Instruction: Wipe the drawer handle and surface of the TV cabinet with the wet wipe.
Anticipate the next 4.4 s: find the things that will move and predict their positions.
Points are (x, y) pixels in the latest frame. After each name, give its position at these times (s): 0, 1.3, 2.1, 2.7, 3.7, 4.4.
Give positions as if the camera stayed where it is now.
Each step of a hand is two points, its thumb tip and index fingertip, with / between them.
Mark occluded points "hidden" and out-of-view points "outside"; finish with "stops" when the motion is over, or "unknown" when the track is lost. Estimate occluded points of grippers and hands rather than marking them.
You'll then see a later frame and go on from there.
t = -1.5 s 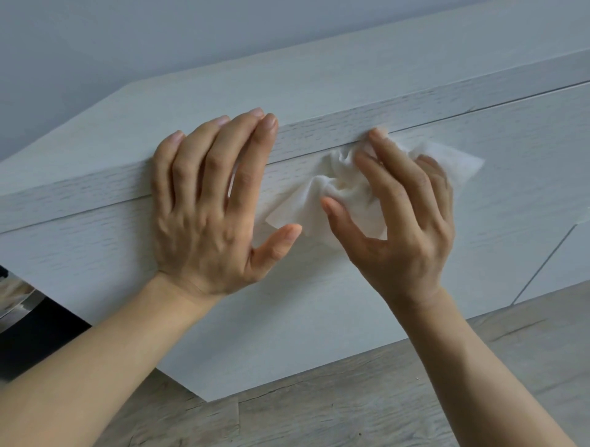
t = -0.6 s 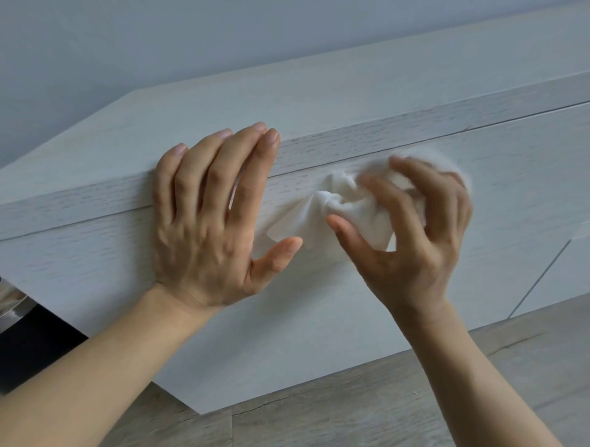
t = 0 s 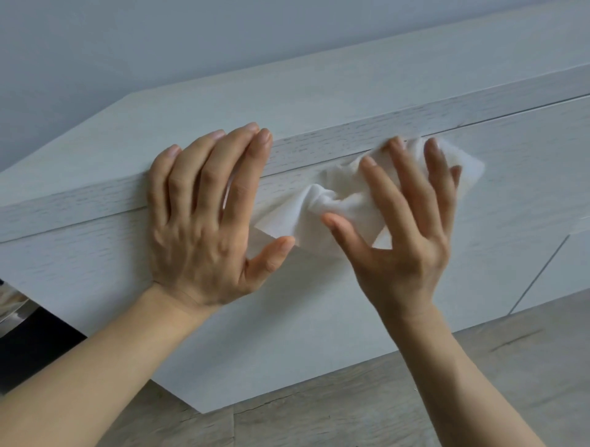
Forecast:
white wet wipe: (361, 195) (368, 199) hidden outside outside outside
left hand: (292, 215)/(253, 125) (289, 221)/(256, 129) outside outside outside outside
right hand: (333, 192)/(364, 159) (392, 183)/(386, 175) unknown

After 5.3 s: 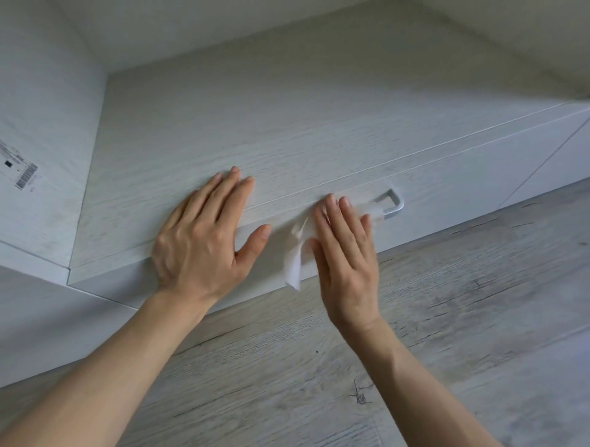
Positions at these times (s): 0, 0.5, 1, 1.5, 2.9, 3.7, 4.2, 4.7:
white wet wipe: (318, 235) (379, 243) (353, 229) (335, 242) (355, 224) (352, 205) (386, 213) (359, 206)
right hand: (317, 233)/(326, 202) (385, 216)/(394, 198) (349, 215)/(393, 191) (305, 240)/(318, 209) (354, 209)/(402, 179) (381, 203)/(406, 199) (412, 209)/(441, 181) (325, 240)/(340, 199)

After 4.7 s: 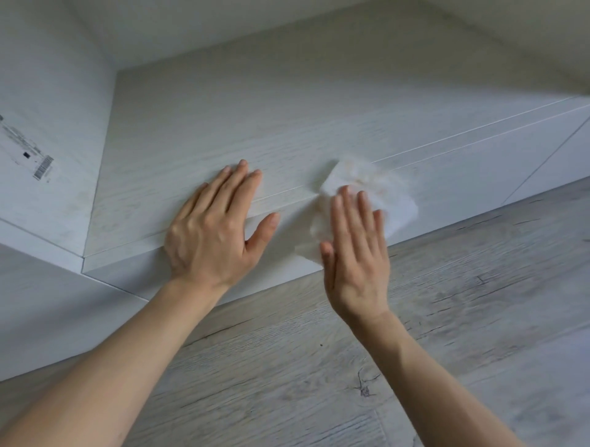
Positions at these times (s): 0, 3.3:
white wet wipe: (364, 198) outside
left hand: (274, 199)/(252, 169) outside
right hand: (331, 231)/(346, 192) outside

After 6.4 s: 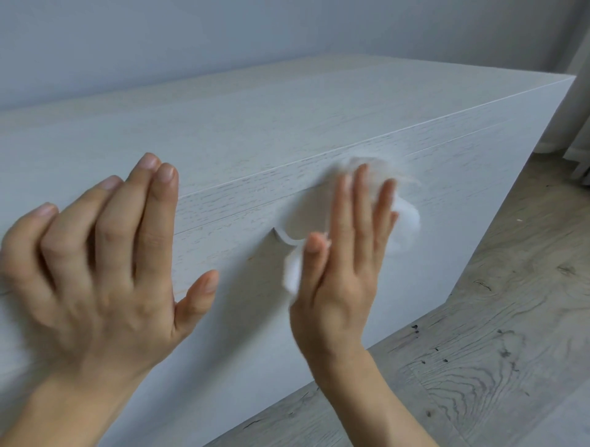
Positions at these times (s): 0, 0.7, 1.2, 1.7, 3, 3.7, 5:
white wet wipe: (373, 212) (357, 220) (357, 210) (332, 190) (291, 236) (324, 217) (397, 220)
left hand: (207, 266)/(161, 168) (204, 262)/(161, 165) (205, 259)/(162, 165) (207, 263)/(160, 164) (204, 258)/(159, 160) (204, 257)/(163, 163) (201, 265)/(166, 187)
right hand: (329, 223)/(360, 176) (355, 227)/(379, 182) (340, 227)/(366, 180) (269, 252)/(282, 182) (263, 243)/(267, 224) (345, 217)/(348, 180) (434, 191)/(417, 189)

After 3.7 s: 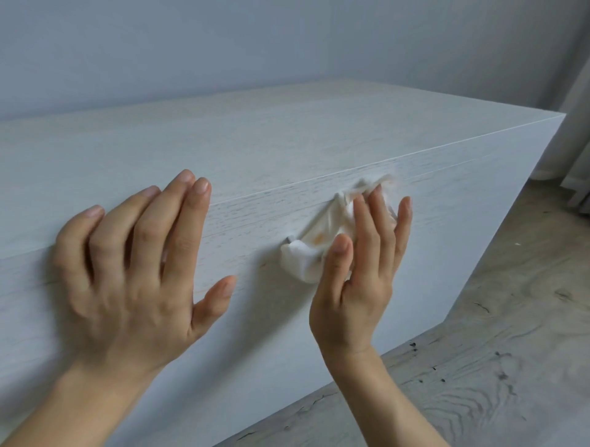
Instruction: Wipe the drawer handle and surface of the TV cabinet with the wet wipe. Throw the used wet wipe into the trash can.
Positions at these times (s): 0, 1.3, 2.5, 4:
white wet wipe: (334, 230) (401, 236) hidden hidden
left hand: (226, 261)/(196, 174) (224, 267)/(194, 196) unknown
right hand: (354, 231)/(356, 198) (435, 211)/(419, 209) unknown

